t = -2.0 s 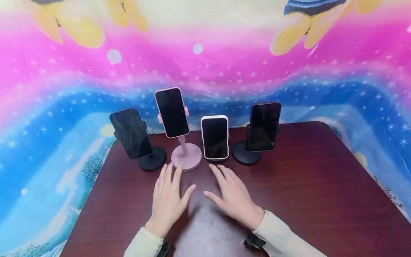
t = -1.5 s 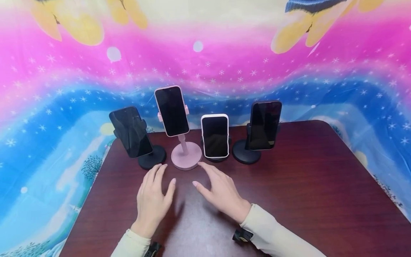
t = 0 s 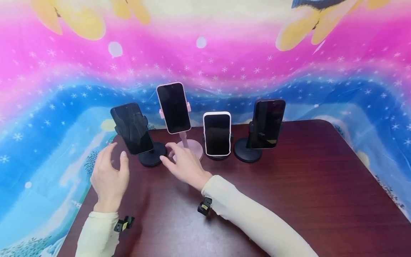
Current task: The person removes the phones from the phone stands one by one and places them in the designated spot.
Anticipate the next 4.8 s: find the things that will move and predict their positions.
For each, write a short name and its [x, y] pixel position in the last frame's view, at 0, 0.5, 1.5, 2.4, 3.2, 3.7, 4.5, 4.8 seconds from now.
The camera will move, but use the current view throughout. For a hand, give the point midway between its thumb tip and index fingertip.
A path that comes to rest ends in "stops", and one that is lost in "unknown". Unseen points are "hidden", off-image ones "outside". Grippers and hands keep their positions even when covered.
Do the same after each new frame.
black phone in a dark case: [132, 128] [132, 128] [132, 129] [131, 132] [137, 141] [146, 149] [166, 158] [175, 160]
black phone stand with a round base: [152, 153] [152, 153] [150, 155] [151, 161] [154, 172] [163, 182] [178, 193] [184, 195]
left hand: [120, 147] [119, 138] [125, 129] [127, 133] [130, 142] [136, 150] [154, 159] [164, 160]
right hand: [165, 152] [153, 143] [146, 132] [144, 137] [152, 150] [161, 160] [180, 167] [188, 169]

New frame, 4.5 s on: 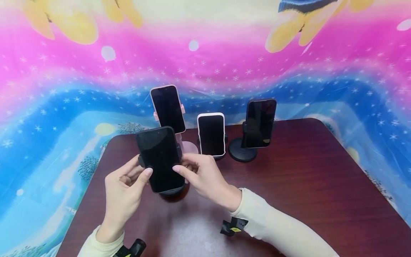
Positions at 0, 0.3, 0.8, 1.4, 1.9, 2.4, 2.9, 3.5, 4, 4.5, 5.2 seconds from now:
black phone in a dark case: [161, 159] [170, 161] [190, 161] [204, 161] [213, 162] [217, 162] [218, 163] [215, 163] stops
black phone stand with a round base: [173, 193] [180, 195] [194, 196] [201, 195] [207, 194] [210, 194] stops
left hand: [149, 161] [159, 161] [178, 161] [193, 161] [202, 162] stops
right hand: [175, 168] [183, 169] [201, 168] [217, 171] [225, 171] [229, 171] [230, 173] [227, 171] [238, 160] [231, 142] [213, 142]

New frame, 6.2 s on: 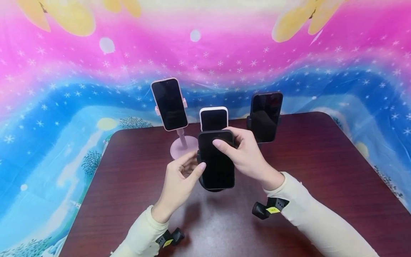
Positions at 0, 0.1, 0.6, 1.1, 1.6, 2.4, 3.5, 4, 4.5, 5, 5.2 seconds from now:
left hand: [206, 158] [206, 157] [205, 152] stops
right hand: [215, 141] [215, 140] [215, 141] [215, 140] [215, 139] [214, 137] [215, 134] [216, 132] stops

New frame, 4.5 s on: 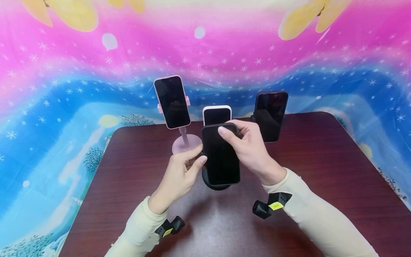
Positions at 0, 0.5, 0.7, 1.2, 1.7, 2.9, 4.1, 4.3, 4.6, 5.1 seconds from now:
right hand: [219, 130] [219, 131] [221, 130] [222, 129] [222, 128] [221, 126] [220, 122] [220, 122] [221, 121] [223, 119]

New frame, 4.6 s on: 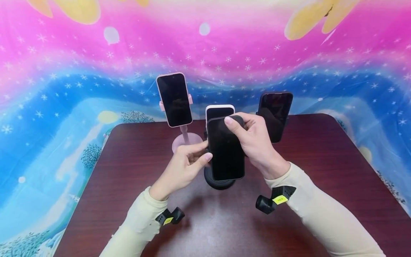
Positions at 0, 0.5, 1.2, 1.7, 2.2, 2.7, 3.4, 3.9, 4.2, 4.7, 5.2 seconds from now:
black phone in a dark case: [227, 148] [227, 147] [229, 145] [230, 146] [229, 144] [229, 142] [228, 140] [228, 140] [229, 139] [230, 135] [230, 133]
black phone stand with a round base: [219, 183] [219, 182] [219, 181] [219, 181] [219, 180] [219, 178] [219, 176] [219, 176] [219, 176] [221, 173] [221, 172]
right hand: [225, 120] [227, 119] [229, 118] [230, 119] [228, 116] [227, 114] [227, 110] [227, 110] [228, 109] [230, 106] [230, 104]

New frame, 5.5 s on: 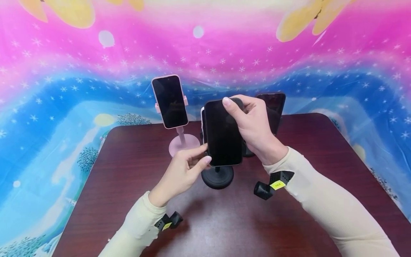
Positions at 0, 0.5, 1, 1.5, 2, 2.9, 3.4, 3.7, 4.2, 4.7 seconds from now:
black phone in a dark case: [224, 132] [223, 131] [224, 130] [223, 129] [224, 127] [224, 124] [225, 122] stops
right hand: [224, 104] [224, 102] [223, 101] [222, 99] [223, 97] [224, 92] [226, 91] [229, 91] [231, 90] [232, 87]

